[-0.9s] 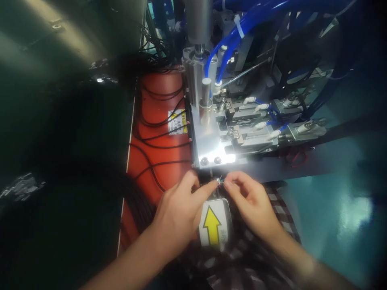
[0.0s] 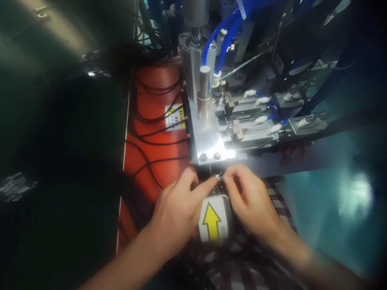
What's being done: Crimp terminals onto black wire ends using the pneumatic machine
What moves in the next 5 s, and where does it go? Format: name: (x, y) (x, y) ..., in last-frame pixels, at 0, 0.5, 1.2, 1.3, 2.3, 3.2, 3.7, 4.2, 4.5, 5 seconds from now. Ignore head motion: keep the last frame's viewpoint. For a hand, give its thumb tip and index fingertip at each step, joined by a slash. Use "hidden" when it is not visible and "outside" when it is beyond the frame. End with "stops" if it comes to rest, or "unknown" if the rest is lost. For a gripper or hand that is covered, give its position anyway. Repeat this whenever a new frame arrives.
left hand: (203, 190)/(214, 179) (202, 190)/(214, 179) (202, 190)/(215, 179) (202, 191)/(215, 178) (202, 191)/(215, 178) (205, 191)/(214, 179) (201, 190)/(214, 179) (201, 190)/(215, 178) (200, 189)/(214, 178) (195, 187)/(209, 184)
right hand: (228, 177)/(226, 182) (225, 181)/(225, 184) (227, 179)/(226, 186) (228, 180)/(226, 185) (225, 178)/(227, 186) (226, 176)/(222, 181) (224, 174)/(224, 182) (220, 172)/(230, 188) (224, 171)/(224, 184) (224, 173)/(226, 184)

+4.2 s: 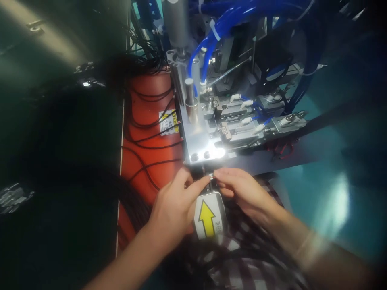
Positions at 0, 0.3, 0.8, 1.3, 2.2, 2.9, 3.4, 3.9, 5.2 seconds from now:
black cable with stripped wire end: (210, 177) (211, 177) (205, 179) (206, 179) (201, 181) (180, 187) (180, 187) (177, 189) (168, 170)
left hand: (195, 189)/(208, 177) (194, 188)/(207, 177) (190, 186)/(202, 183) (187, 187)/(202, 181) (188, 185)/(194, 185) (156, 194)/(165, 189) (158, 201)/(165, 190) (158, 201)/(165, 192) (149, 187)/(165, 169)
right hand: (211, 171)/(222, 186) (216, 169)/(217, 182) (216, 172)/(218, 182) (218, 166)/(219, 185) (216, 171)/(220, 183) (215, 172)/(223, 185) (219, 171)/(222, 184) (239, 199)/(246, 211) (230, 236)/(240, 241)

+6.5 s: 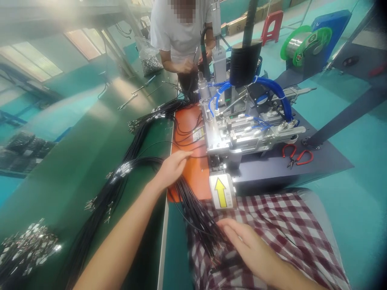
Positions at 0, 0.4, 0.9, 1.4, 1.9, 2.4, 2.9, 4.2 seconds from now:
black cable with stripped wire end: hidden hidden hidden (198, 224) (237, 192) (226, 175) (222, 171) (220, 172)
left hand: (186, 159)/(194, 154) (165, 171)/(170, 171) (159, 162)/(161, 166) (186, 218)/(182, 227) (239, 206)/(249, 200) (226, 181)/(225, 183) (221, 171)/(220, 177) (218, 172)/(219, 179)
right hand: (225, 227)/(216, 229) (222, 231)/(218, 235) (220, 237)/(210, 223) (216, 275)/(203, 226) (234, 200)/(238, 213) (227, 177)/(231, 184) (227, 171)/(227, 174) (224, 174)/(224, 177)

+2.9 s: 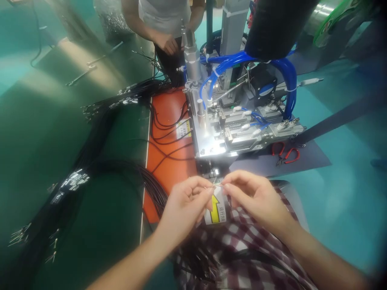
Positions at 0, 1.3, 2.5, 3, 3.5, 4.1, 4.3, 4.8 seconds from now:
black cable with stripped wire end: (216, 186) (214, 188) (216, 187) (215, 188) (212, 189) (216, 199) (217, 201) (210, 181)
left hand: (216, 189)/(214, 194) (212, 190)/(213, 197) (212, 190)/(213, 193) (211, 191)/(212, 190) (209, 192)/(211, 189) (218, 200)/(214, 199) (219, 203)/(215, 205) (210, 180)/(207, 187)
right hand: (224, 186)/(224, 190) (220, 190)/(219, 194) (225, 186)/(226, 191) (218, 188)/(220, 193) (213, 191)/(213, 196) (218, 194)/(217, 198) (221, 194)/(216, 201) (213, 182)/(214, 185)

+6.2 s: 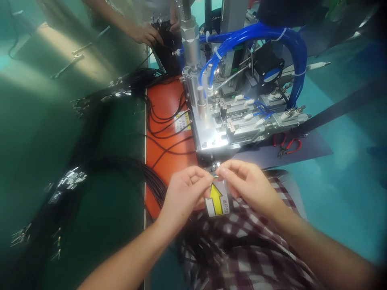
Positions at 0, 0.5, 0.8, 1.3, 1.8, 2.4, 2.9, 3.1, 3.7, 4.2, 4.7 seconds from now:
black cable with stripped wire end: (214, 176) (213, 179) (212, 178) (215, 179) (215, 176) (216, 177) (216, 177) (219, 175) (217, 165) stops
left hand: (214, 177)/(210, 186) (214, 177)/(209, 185) (210, 176)/(208, 181) (214, 178)/(211, 184) (215, 178)/(211, 185) (214, 178)/(210, 183) (218, 178)/(213, 184) (219, 177)/(217, 181) (207, 172)/(215, 169) (204, 173)/(216, 165) (204, 174)/(216, 164)
right hand: (218, 171)/(220, 180) (214, 178)/(218, 183) (213, 178)/(216, 183) (218, 178)/(223, 186) (216, 175)/(219, 181) (221, 170)/(220, 179) (217, 176)/(221, 182) (220, 171)/(226, 180) (220, 160)/(225, 169) stops

